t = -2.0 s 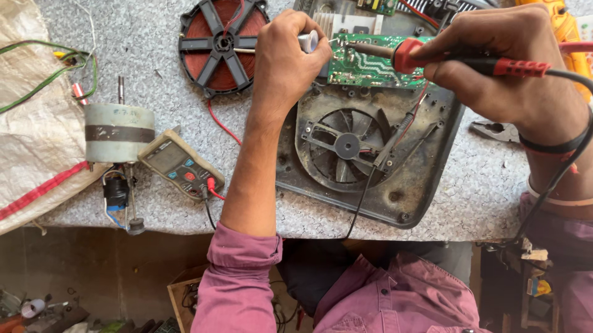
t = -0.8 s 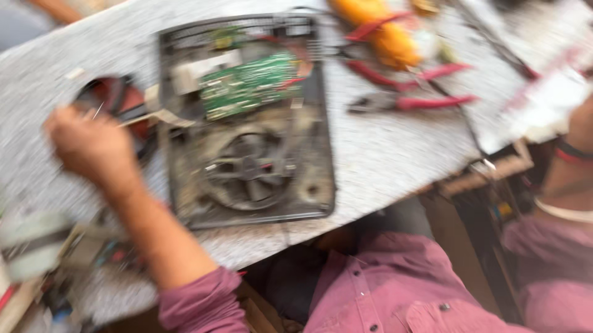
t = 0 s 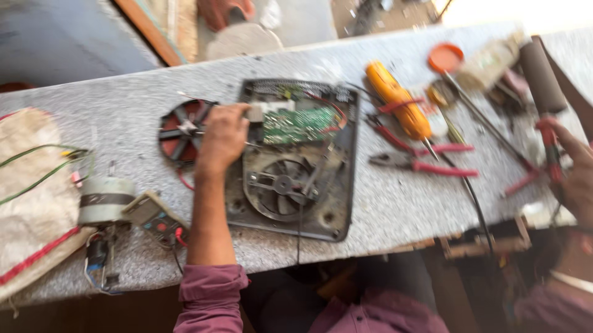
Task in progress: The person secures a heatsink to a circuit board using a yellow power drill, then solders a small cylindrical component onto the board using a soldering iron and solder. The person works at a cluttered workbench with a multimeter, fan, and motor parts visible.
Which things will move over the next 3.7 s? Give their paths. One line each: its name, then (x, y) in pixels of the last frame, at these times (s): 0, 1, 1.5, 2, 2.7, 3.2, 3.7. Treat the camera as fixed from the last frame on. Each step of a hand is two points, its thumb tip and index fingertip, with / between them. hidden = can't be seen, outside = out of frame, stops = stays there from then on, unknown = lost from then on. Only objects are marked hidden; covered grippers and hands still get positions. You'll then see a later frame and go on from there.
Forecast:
left hand: (247, 120)/(246, 106) (255, 113)/(245, 92) (259, 115)/(258, 107) (269, 125)/(258, 107) (269, 128)/(258, 113) (248, 132)/(237, 128) (366, 317)/(363, 300)
right hand: (540, 158)/(539, 134) (324, 152)/(312, 110) (322, 152)/(313, 110) (321, 153)/(315, 111) (323, 153)/(316, 112) (320, 151)/(309, 107) (317, 145)/(307, 107)

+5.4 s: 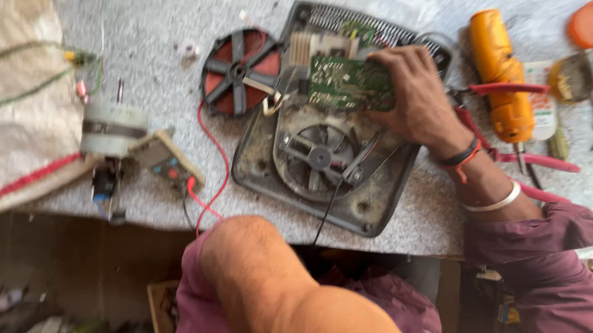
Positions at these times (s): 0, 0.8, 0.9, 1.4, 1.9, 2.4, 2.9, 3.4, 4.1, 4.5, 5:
green circuit board with heatsink: (348, 80) (352, 81) (353, 80) (361, 75) (356, 83) (355, 86) (358, 85) (358, 85) (379, 77) stops
wooden workbench drawer: hidden hidden hidden hidden hidden hidden hidden hidden (560, 289) (560, 289) (523, 265)
right hand: (365, 115)/(373, 54) (372, 113)/(373, 55) (372, 114)/(374, 57) (373, 112)/(388, 42) (371, 116)/(382, 49) (369, 109)/(377, 60) (405, 76)/(398, 45) (414, 75)/(401, 45) (408, 203)/(409, 190) (470, 290)/(477, 281) (471, 238)/(502, 247)

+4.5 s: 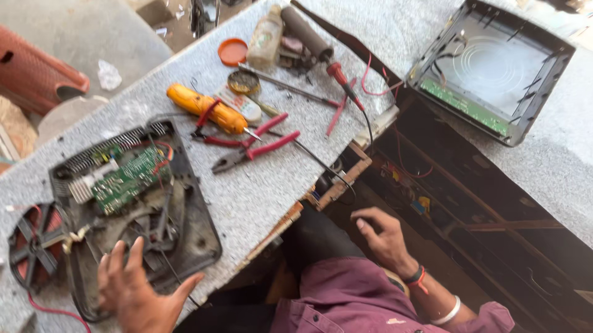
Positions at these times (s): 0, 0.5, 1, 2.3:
wooden workbench drawer: (342, 179) (338, 182) (335, 168) hidden
left hand: (193, 274)/(135, 241) (183, 259)/(124, 253) (189, 263)/(128, 254) (320, 330)/(303, 323)
right hand: (357, 223)/(354, 213) (332, 191)/(349, 179) (318, 178)/(333, 162) (412, 291)/(422, 277)

